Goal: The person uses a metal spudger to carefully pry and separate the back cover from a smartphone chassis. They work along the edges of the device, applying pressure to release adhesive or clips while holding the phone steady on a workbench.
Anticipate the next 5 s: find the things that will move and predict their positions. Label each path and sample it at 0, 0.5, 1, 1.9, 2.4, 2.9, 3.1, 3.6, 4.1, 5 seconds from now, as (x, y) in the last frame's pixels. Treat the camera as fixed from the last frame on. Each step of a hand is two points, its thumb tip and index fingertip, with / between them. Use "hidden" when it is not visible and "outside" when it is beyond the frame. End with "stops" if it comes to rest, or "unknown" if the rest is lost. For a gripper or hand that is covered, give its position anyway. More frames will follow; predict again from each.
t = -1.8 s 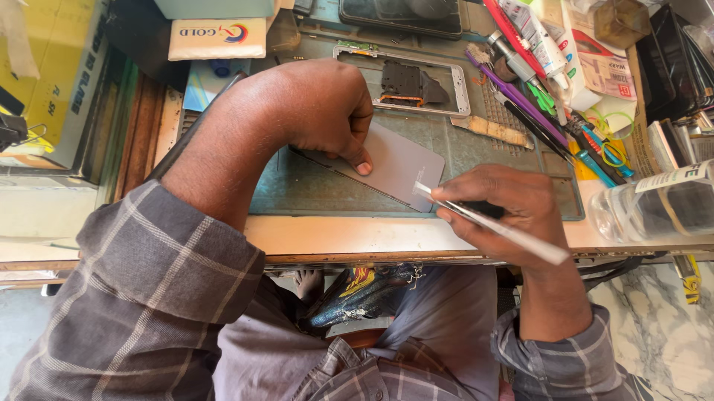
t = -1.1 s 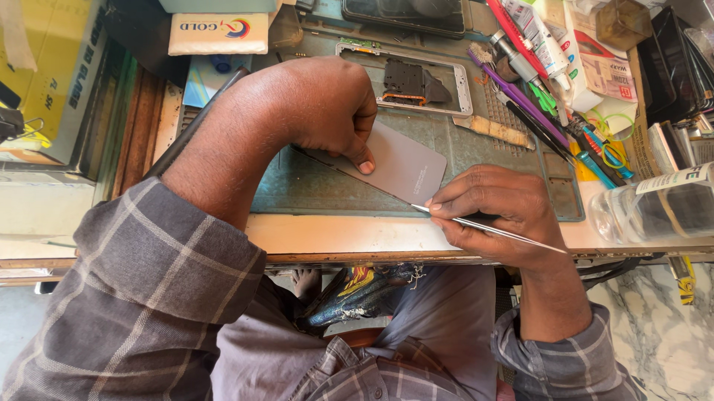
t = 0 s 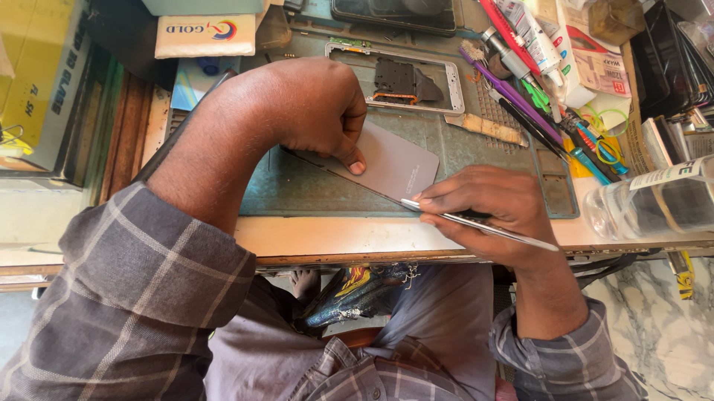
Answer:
metal tweezers: (480, 226) (477, 232) (486, 229) (512, 231) (518, 231) (565, 243) (549, 239) (511, 236) (509, 227) (493, 217)
left hand: (351, 173)/(333, 151) (355, 173)/(339, 150) (355, 172)/(338, 150) (396, 202)/(401, 201) (420, 184)/(415, 179) (429, 243)/(407, 242) (430, 249)/(412, 231) (447, 189)/(408, 187) (452, 160)/(415, 170) (414, 147)/(399, 140)
right hand: (428, 221)/(433, 209) (423, 224)/(429, 214) (431, 223)/(437, 211) (450, 203)/(458, 195) (456, 200)/(462, 193) (519, 208)/(528, 188) (492, 203)/(511, 185) (455, 214)/(473, 188) (464, 200)/(475, 184) (455, 203)/(461, 181)

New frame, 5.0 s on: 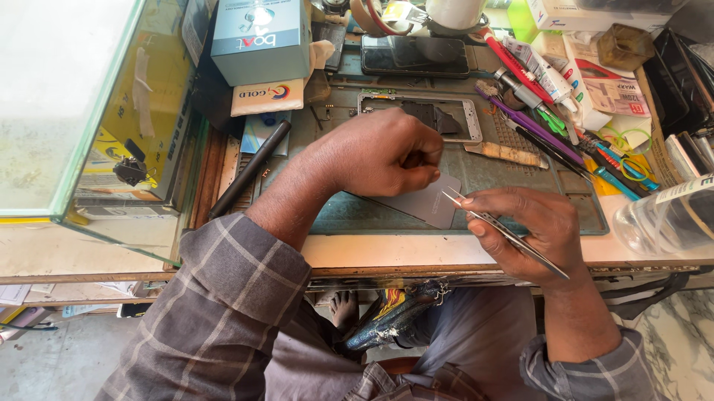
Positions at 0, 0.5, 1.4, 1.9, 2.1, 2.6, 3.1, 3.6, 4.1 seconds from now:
metal tweezers: (505, 233) (518, 224) (515, 229) (511, 230) (511, 230) (507, 230) (512, 228) (509, 227) (498, 235)
left hand: (430, 180)/(418, 175) (419, 163)/(400, 154) (422, 167)/(406, 158) (424, 160)/(400, 154) (424, 160)/(401, 154) (419, 161)/(399, 154) (419, 161)/(398, 155) (394, 199)/(376, 159) (397, 203)/(384, 163)
right hand: (471, 224)/(474, 205) (489, 225)/(474, 197) (475, 224)/(473, 196) (468, 224)/(469, 197) (470, 228)/(470, 201) (464, 227)/(465, 198) (469, 220)/(474, 196) (479, 224)/(474, 204) (466, 240)/(463, 222)

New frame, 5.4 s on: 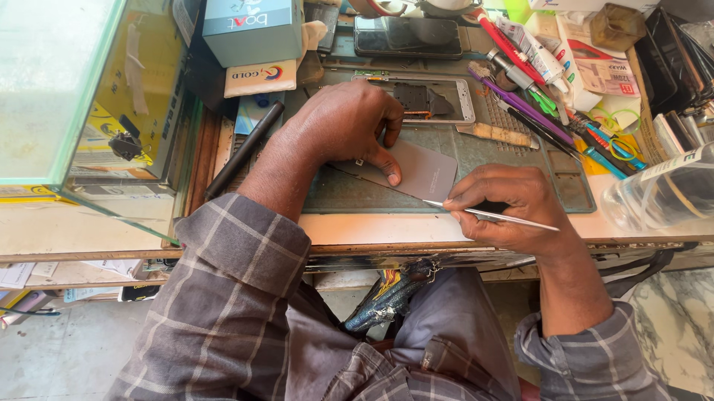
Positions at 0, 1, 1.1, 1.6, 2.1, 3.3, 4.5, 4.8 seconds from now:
left hand: (392, 184)/(382, 143) (392, 186)/(381, 144) (391, 185)/(382, 143) (393, 185)/(383, 143) (394, 186)/(389, 144) (418, 208)/(418, 192) (401, 191)/(386, 168) (400, 191)/(388, 168)

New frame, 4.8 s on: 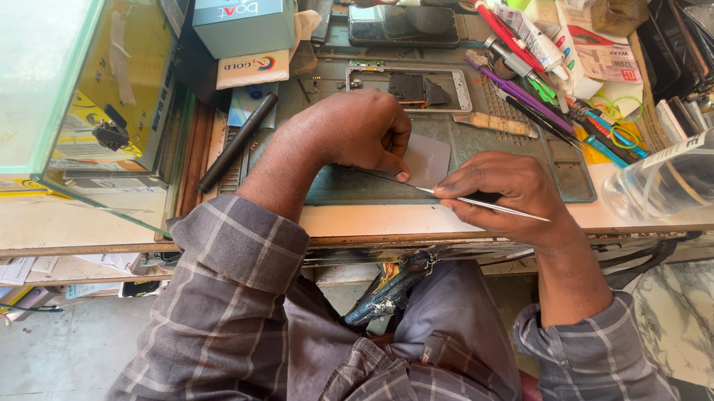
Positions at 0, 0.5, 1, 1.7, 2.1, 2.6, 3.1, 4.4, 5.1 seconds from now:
metal tweezers: (483, 204) (485, 204) (485, 203) (491, 197) (483, 199) (487, 197) (486, 195) (484, 196) (496, 181)
left hand: (400, 181)/(387, 157) (400, 181)/(390, 157) (400, 182)/(389, 157) (400, 181)/(388, 159) (398, 182)/(388, 158) (398, 181)/(388, 158) (399, 181)/(388, 158) (408, 177)/(416, 166) (405, 139)/(389, 136)
right hand: (449, 206)/(447, 195) (448, 205)/(450, 196) (448, 205)/(447, 193) (450, 201)/(451, 190) (445, 202)/(446, 191) (446, 200)/(447, 191) (446, 199)/(446, 188) (444, 198)/(444, 180) (458, 182)/(458, 161)

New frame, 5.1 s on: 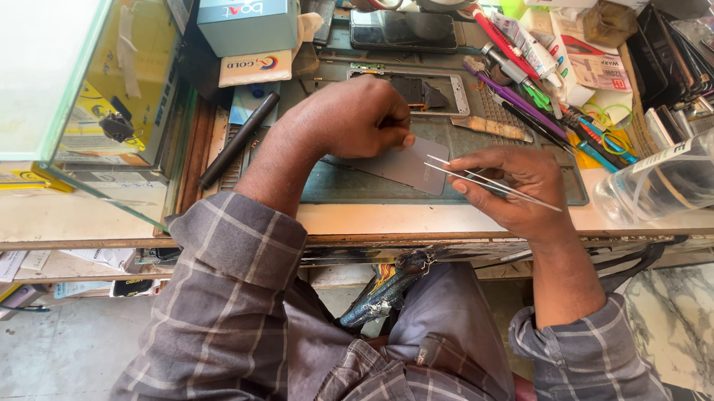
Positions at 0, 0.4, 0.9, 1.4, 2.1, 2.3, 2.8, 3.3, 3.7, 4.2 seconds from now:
metal tweezers: (493, 185) (486, 193) (480, 202) (477, 195) (471, 203) (477, 198) (475, 197) (477, 194) (501, 198) (501, 207)
left hand: (405, 141)/(389, 138) (368, 166)/(348, 135) (369, 170)/(354, 141) (366, 170)/(350, 145) (367, 170)/(354, 146) (366, 169)/(354, 145) (367, 170)/(354, 145) (366, 170)/(354, 144) (364, 169)/(358, 145) (368, 169)/(361, 144)
right hand: (456, 185)/(457, 164) (451, 198)/(449, 185) (445, 205)/(448, 197) (447, 197)/(442, 185) (438, 203)/(436, 196) (443, 199)/(437, 187) (441, 200)/(438, 190) (444, 195)/(439, 184) (453, 204)/(458, 197) (454, 212)/(462, 206)

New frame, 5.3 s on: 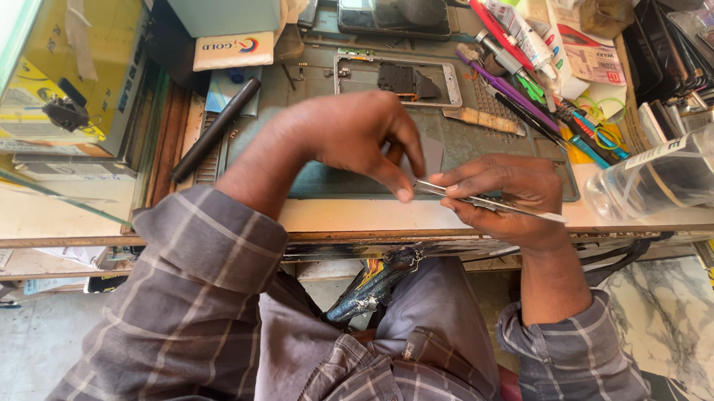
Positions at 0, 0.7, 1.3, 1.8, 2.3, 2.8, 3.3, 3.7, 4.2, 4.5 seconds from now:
metal tweezers: (489, 204) (519, 186) (508, 188) (507, 185) (480, 158) (495, 177) (497, 177) (494, 180) stops
left hand: (406, 203)/(415, 177) (424, 166)/(395, 167) (216, 319)/(196, 300) (179, 242)/(153, 204) (162, 255)/(131, 204) (163, 255)/(136, 213) (154, 247)/(127, 202) (157, 247)/(124, 197) (154, 246)/(128, 193) (162, 249)/(136, 199)
right hand: (446, 204)/(452, 191) (484, 188)/(491, 176) (462, 181)/(477, 164) (465, 179)/(478, 168) (450, 162)/(461, 156) (449, 170)/(462, 161) (447, 169)/(463, 159) (448, 173)/(460, 159) stops

